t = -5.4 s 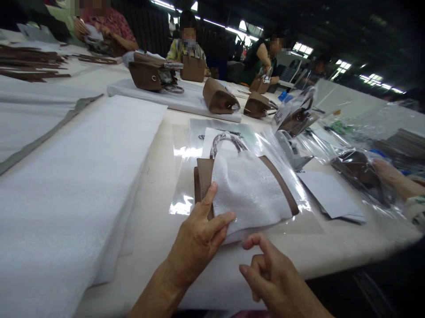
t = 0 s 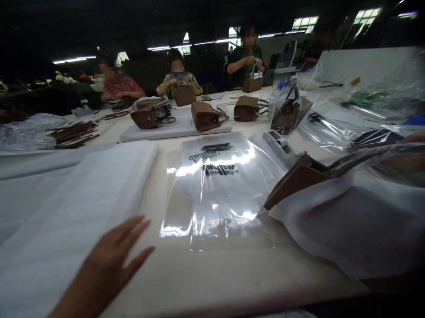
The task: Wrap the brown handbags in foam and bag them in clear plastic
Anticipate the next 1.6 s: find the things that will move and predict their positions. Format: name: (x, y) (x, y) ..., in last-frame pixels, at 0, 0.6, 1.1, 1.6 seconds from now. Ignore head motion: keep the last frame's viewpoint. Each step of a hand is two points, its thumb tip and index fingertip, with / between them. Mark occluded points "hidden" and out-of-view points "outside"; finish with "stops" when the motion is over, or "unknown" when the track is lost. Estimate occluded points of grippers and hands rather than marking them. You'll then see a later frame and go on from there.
clear printed plastic bag: (212, 194) (212, 194) (193, 193) (194, 197)

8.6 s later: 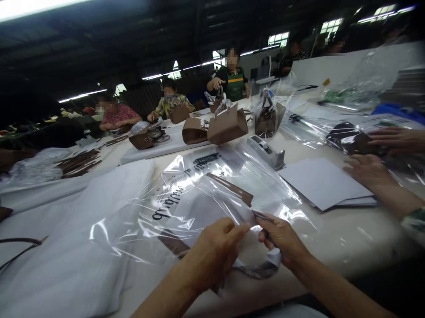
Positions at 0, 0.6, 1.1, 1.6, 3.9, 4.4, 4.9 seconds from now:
brown handbag wrapped in white foam: (209, 221) (197, 234) (207, 241) (201, 224) (184, 197) stops
clear printed plastic bag: (169, 212) (183, 223) (195, 223) (194, 221) (185, 205) (185, 205) (184, 212)
white and brown cardboard sheet: (322, 182) (322, 182) (322, 182) (322, 182) (295, 186) (267, 225) (227, 283)
left hand: (229, 241)/(246, 225) (246, 193)/(245, 189) (212, 184)/(210, 177) (247, 236)/(252, 212) (276, 215)/(275, 217) unknown
right hand: (257, 217)/(252, 217) (246, 222)/(243, 226) (246, 219)/(240, 219) unknown

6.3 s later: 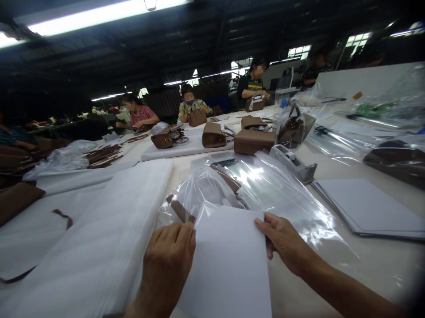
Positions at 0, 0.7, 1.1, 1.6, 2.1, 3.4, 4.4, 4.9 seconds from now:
brown handbag wrapped in white foam: (203, 196) (203, 196) (203, 196) (203, 196) (203, 196) (225, 201) (239, 199) (239, 199)
clear printed plastic bag: (199, 203) (212, 219) (211, 213) (221, 202) (231, 190) (229, 215) (239, 209) (239, 209)
white and brown cardboard sheet: (227, 263) (225, 215) (202, 191) (207, 191) stops
white and brown cardboard sheet: hidden hidden hidden hidden hidden hidden (309, 258) (299, 256)
white and brown cardboard sheet: (369, 206) (369, 206) (369, 206) (369, 206) (368, 197) hidden (314, 255) (304, 252)
left hand: (192, 232)/(193, 229) (193, 204)/(197, 205) (213, 216)/(212, 214) unknown
right hand: (256, 220)/(259, 231) (255, 193)/(258, 199) (226, 182)/(227, 186) (322, 213)/(331, 194) (359, 215)/(365, 213) unknown

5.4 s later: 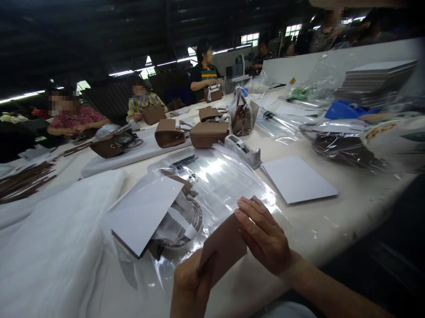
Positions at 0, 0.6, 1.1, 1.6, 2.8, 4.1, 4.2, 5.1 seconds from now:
brown handbag wrapped in white foam: (165, 216) (165, 216) (165, 216) (162, 211) (158, 213) (121, 213) (138, 228) (228, 214)
clear printed plastic bag: (159, 230) (159, 230) (159, 230) (157, 227) (163, 233) (107, 209) (124, 220) (217, 190)
white and brown cardboard sheet: (144, 212) (144, 212) (144, 212) (144, 206) (139, 206) (160, 183) (180, 194) (262, 191)
white and brown cardboard sheet: (222, 250) (214, 241) (231, 240) (233, 292) (180, 232) hidden hidden (195, 185)
white and brown cardboard sheet: (226, 245) (252, 196) (308, 186) stops
left hand: (215, 260)/(221, 255) (205, 246)/(206, 241) (210, 252)/(214, 237) (174, 238)/(173, 236) (166, 237)/(165, 233) unknown
right hand: (243, 228)/(236, 214) (282, 182)/(283, 172) (280, 222)/(267, 207) (251, 265)/(241, 257) (185, 238)/(183, 233) (128, 132)/(138, 129) (146, 130)/(156, 124) (206, 132)/(229, 152)

